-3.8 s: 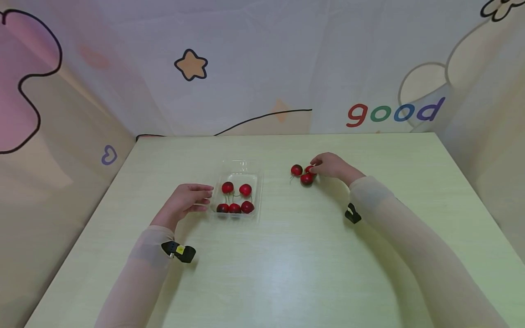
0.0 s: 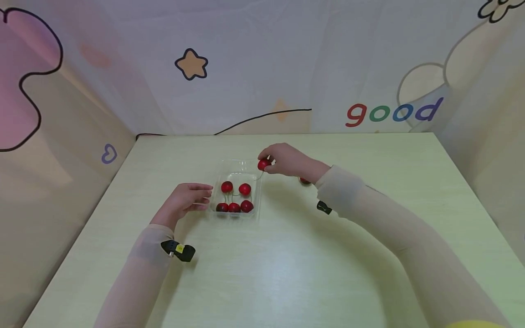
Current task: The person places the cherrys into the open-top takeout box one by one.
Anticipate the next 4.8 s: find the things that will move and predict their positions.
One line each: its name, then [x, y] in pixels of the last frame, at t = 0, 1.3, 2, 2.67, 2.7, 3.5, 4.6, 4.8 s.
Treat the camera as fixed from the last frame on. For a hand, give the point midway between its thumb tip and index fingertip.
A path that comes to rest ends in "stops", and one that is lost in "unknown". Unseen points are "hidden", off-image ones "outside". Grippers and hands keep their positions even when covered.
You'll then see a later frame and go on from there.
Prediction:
red cherry: [263, 165] [249, 183] [248, 188] [247, 189] [247, 189] [251, 193] stops
right hand: [265, 165] [251, 185] [250, 187] [250, 192] [250, 192] [245, 189] stops

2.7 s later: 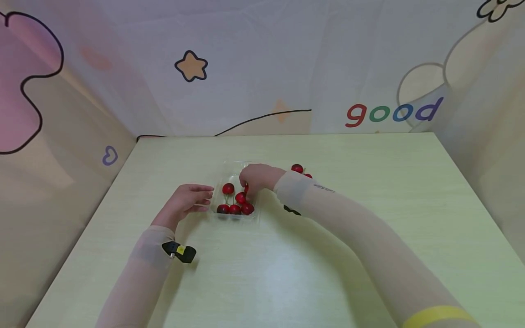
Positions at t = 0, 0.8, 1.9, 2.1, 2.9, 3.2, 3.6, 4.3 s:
right hand: [250, 193] [245, 190] [244, 189] [244, 189] [244, 184] [252, 178] [266, 173] [302, 168]

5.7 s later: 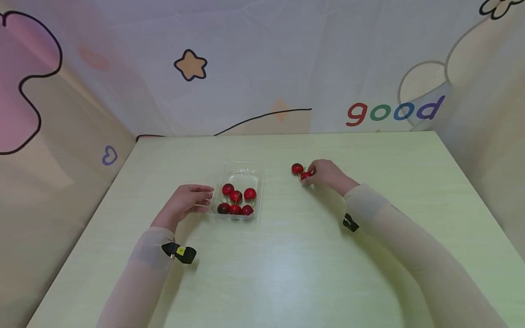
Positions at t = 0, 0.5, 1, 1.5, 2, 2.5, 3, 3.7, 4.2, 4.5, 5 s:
red cherry: [306, 177] [307, 176] [311, 171] [308, 164] [295, 163] [276, 164] [259, 167] [249, 171] [246, 175] [247, 179] [249, 181]
right hand: [306, 178] [308, 176] [311, 172] [307, 165] [296, 164] [277, 165] [262, 168] [252, 175] [249, 177] [251, 180] [252, 183]

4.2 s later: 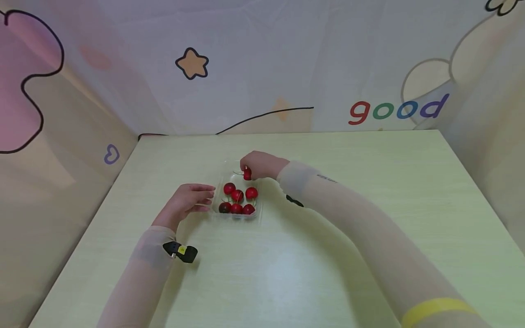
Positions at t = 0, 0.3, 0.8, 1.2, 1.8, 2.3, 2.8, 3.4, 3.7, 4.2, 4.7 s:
red cherry: [248, 174] [249, 178] [251, 180] [252, 181] stops
right hand: [251, 176] [252, 179] [254, 182] [254, 183] [256, 183] [256, 183] [254, 183] [253, 179] [252, 173] [264, 161] [290, 157]

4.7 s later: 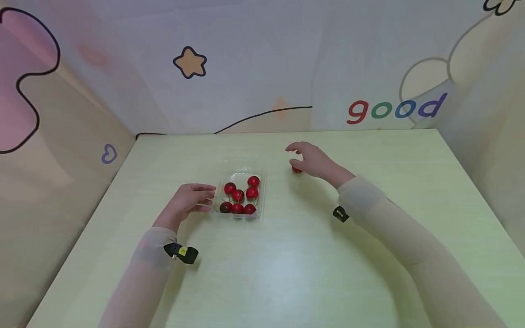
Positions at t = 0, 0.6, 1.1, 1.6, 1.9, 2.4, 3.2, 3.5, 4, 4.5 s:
red cherry: [296, 169] [296, 169] [297, 168] [297, 168] [296, 168] [291, 160] [260, 156] [253, 159] [244, 169] [242, 177]
right hand: [289, 157] [297, 162] [298, 164] [298, 166] [298, 167] [291, 160] [263, 157] [256, 160] [247, 170] [245, 176]

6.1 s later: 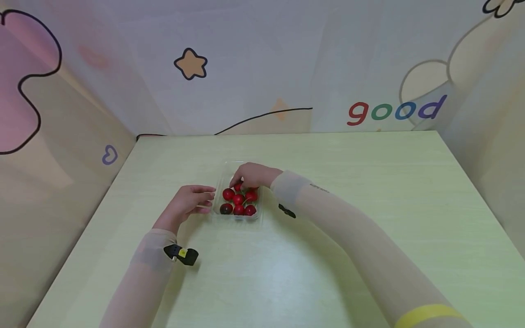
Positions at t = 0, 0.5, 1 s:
right hand: [241, 187] [241, 185] [243, 176]

